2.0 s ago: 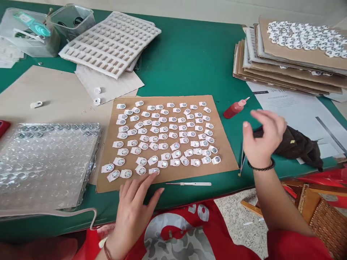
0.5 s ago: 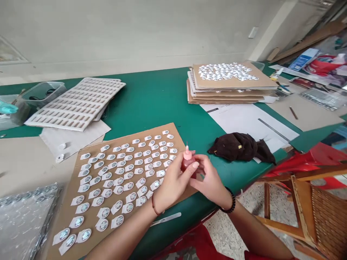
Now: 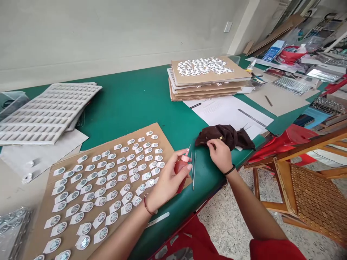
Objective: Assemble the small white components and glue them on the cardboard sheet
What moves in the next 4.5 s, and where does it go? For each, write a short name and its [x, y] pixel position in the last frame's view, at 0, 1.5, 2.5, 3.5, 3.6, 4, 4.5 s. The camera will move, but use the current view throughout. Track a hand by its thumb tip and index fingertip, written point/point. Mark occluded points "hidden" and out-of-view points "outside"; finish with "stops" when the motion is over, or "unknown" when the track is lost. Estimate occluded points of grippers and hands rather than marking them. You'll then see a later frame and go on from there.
red glue squeeze bottle: [182, 170] [197, 181] [191, 180] [164, 192] [159, 192] [169, 209] [185, 155]
dark brown cloth: [225, 136] [220, 139] [218, 140] [230, 139] stops
flat silver tweezers: [157, 220] [157, 220] [157, 220] [157, 220] [157, 220] [157, 220] [167, 225]
left hand: [191, 165]/[190, 152] [206, 165]/[208, 158] [196, 162]/[201, 165] [175, 191]/[167, 169] [170, 191]/[162, 169] [137, 213]/[145, 187] [147, 227]/[155, 228]
right hand: [209, 141]/[209, 144] [210, 152]/[207, 155] [205, 148]/[199, 153] [205, 138]/[203, 132] [201, 148]/[196, 140] [164, 202]/[161, 185] [189, 148]/[177, 156]

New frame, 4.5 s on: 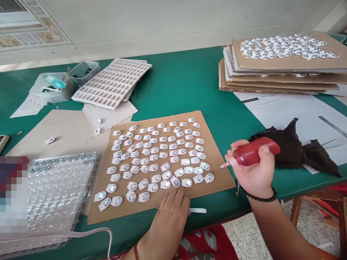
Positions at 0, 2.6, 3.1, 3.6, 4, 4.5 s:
red glue squeeze bottle: [254, 152] hidden hidden [217, 165] [215, 166] [215, 167]
flat silver tweezers: [194, 210] [219, 205] [218, 204] [221, 208] stops
left hand: [182, 206]/[188, 209] [221, 212]/[228, 215] [219, 212]/[227, 212] [224, 216]/[226, 211] [224, 213]/[227, 212] [226, 215]/[226, 212]

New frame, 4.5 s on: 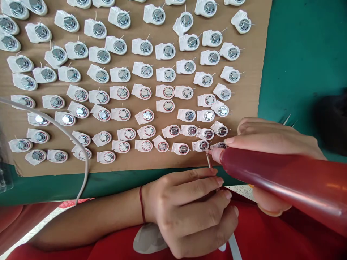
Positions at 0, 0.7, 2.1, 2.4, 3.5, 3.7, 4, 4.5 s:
red glue squeeze bottle: hidden hidden hidden hidden hidden [304, 162] [307, 184] [300, 184]
flat silver tweezers: [213, 180] [214, 181] [215, 182] [215, 182] [158, 198] [155, 173] [158, 178] [158, 182]
left hand: [230, 221]/[230, 213] [230, 224]/[232, 214] [228, 221]/[232, 214] [229, 220]/[232, 217] [196, 162]/[209, 172] [192, 157]/[199, 159] [195, 157]/[202, 160] [196, 155]/[206, 165]

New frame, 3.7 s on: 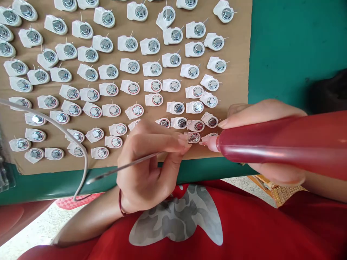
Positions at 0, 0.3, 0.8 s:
red glue squeeze bottle: [285, 142] [279, 159] [275, 161]
flat silver tweezers: [138, 161] [141, 166] [141, 169]
left hand: [179, 147]/[181, 146] [181, 146]/[183, 147] [181, 145]/[187, 151]
right hand: [214, 145]/[227, 132] [237, 187]/[228, 151] [239, 180]/[228, 147]

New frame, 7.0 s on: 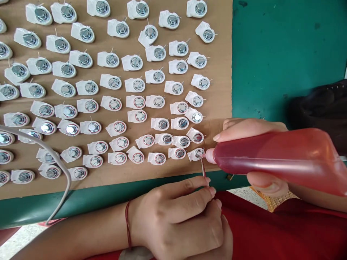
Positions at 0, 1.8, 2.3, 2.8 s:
flat silver tweezers: [205, 179] hidden hidden [142, 199]

